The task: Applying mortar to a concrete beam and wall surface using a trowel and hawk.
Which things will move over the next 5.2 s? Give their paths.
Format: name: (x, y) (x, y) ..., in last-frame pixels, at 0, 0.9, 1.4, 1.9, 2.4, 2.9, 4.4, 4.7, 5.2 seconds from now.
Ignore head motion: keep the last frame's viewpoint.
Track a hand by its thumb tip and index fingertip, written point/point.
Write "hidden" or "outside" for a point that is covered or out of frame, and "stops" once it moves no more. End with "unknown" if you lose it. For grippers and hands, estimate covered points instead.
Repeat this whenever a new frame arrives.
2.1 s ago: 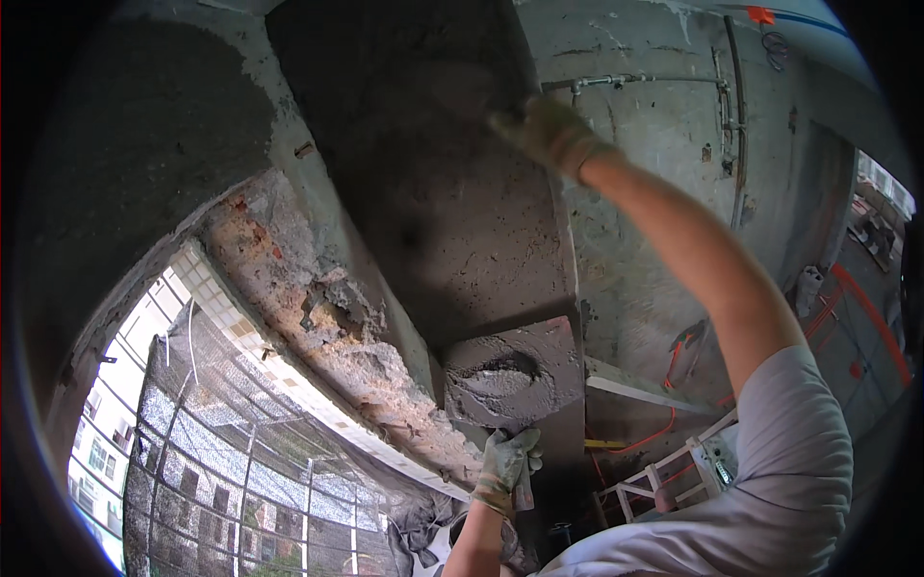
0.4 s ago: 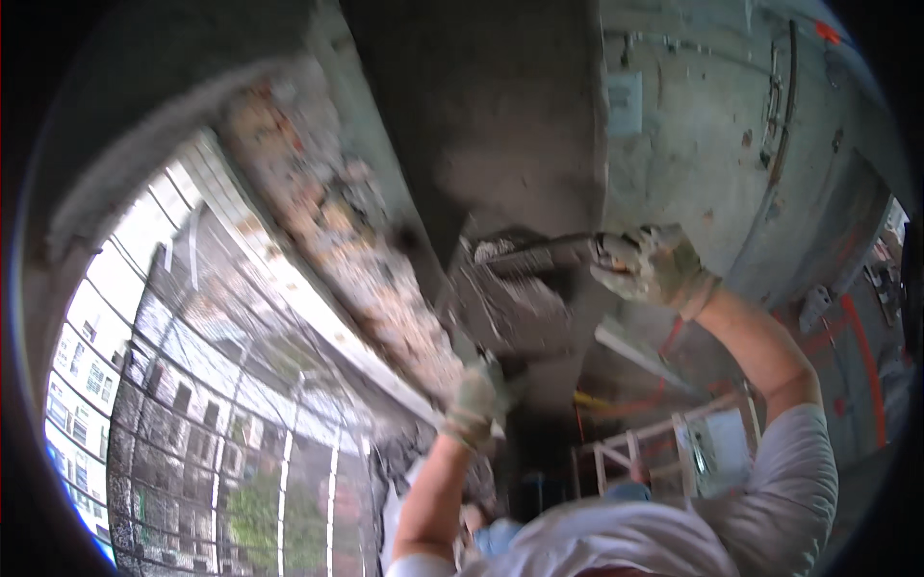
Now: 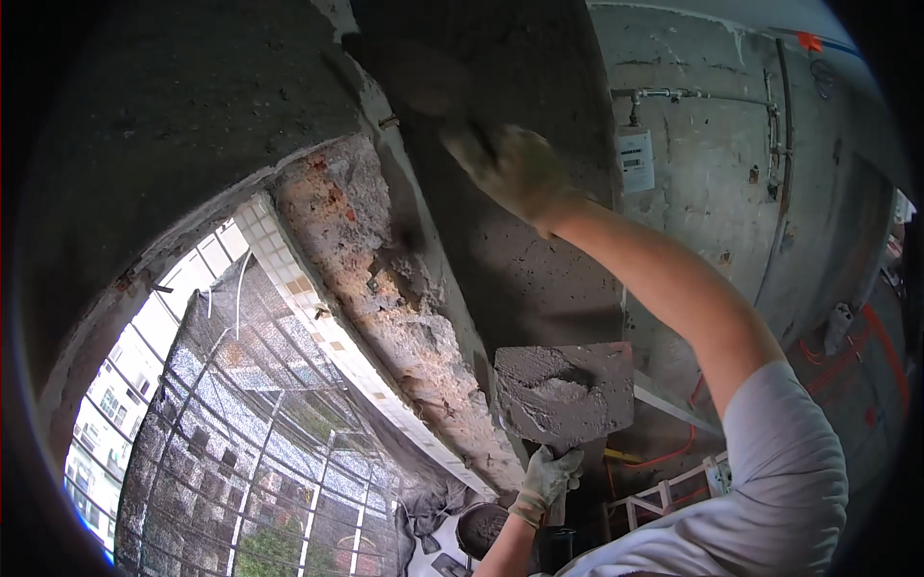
pointed trowel with wooden handle: (433, 94) (423, 108) (484, 100) (458, 83) (494, 126) (576, 297) (579, 51) (447, 82) (587, 55)
rectangular mortar hawk: (563, 392) (557, 374) (551, 379) (555, 380) (551, 371) (543, 359) (547, 360) (542, 354) (544, 342)
left hand: (584, 451)/(579, 447) (570, 430)/(565, 429) (568, 433)/(562, 433) (572, 437)/(567, 439) (570, 424)/(565, 425) (561, 414)/(560, 413) (568, 419)/(563, 419) (568, 415)/(562, 415) (567, 403)/(562, 405)
right hand: (457, 156)/(476, 145) (418, 106)/(433, 136) (486, 117)/(506, 127) (466, 102)/(483, 113) (501, 126)/(515, 150) (614, 316)/(613, 301) (560, 68)/(571, 75) (463, 99)/(477, 120) (583, 97)/(592, 84)

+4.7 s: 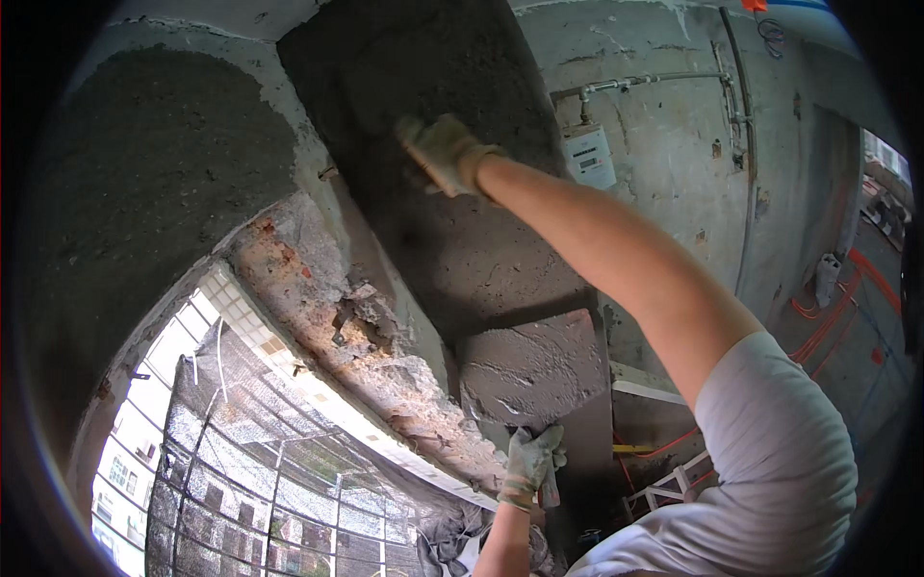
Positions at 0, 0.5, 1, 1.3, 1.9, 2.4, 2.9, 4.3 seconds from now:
pointed trowel with wooden handle: (390, 113) (530, 59) (511, 66) (564, 37) (370, 118) (388, 168) (429, 138) (490, 157)
rectangular mortar hawk: (530, 369) (530, 358) (538, 368) (535, 383) (543, 380) (534, 374) (544, 378) (551, 382)
right hand: (407, 129)/(427, 146) (531, 103)/(540, 88) (513, 76)/(551, 88) (560, 57)/(582, 66) (375, 121)/(408, 153) (395, 173)/(421, 199) (438, 176)/(443, 148) (506, 170)/(519, 171)

